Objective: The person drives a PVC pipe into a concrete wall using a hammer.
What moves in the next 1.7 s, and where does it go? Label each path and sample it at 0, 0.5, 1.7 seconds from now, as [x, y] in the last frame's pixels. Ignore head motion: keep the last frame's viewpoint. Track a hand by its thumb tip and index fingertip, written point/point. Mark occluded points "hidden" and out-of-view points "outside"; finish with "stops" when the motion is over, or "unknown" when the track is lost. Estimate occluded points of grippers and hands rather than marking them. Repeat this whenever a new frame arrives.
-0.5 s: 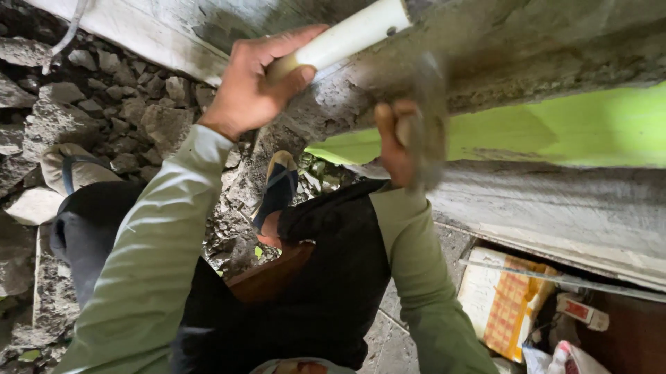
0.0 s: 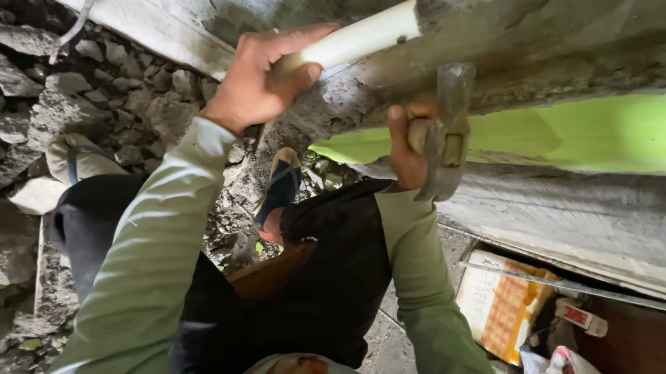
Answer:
white PVC pipe: [350, 43] [350, 48] [340, 31]
steel claw hammer: [447, 135] [394, 87] [410, 97]
left hand: [317, 71]/[333, 30] [320, 69]/[335, 34] [310, 46]/[322, 27]
right hand: [394, 109]/[405, 115] [373, 94]/[395, 76] [377, 101]/[385, 112]

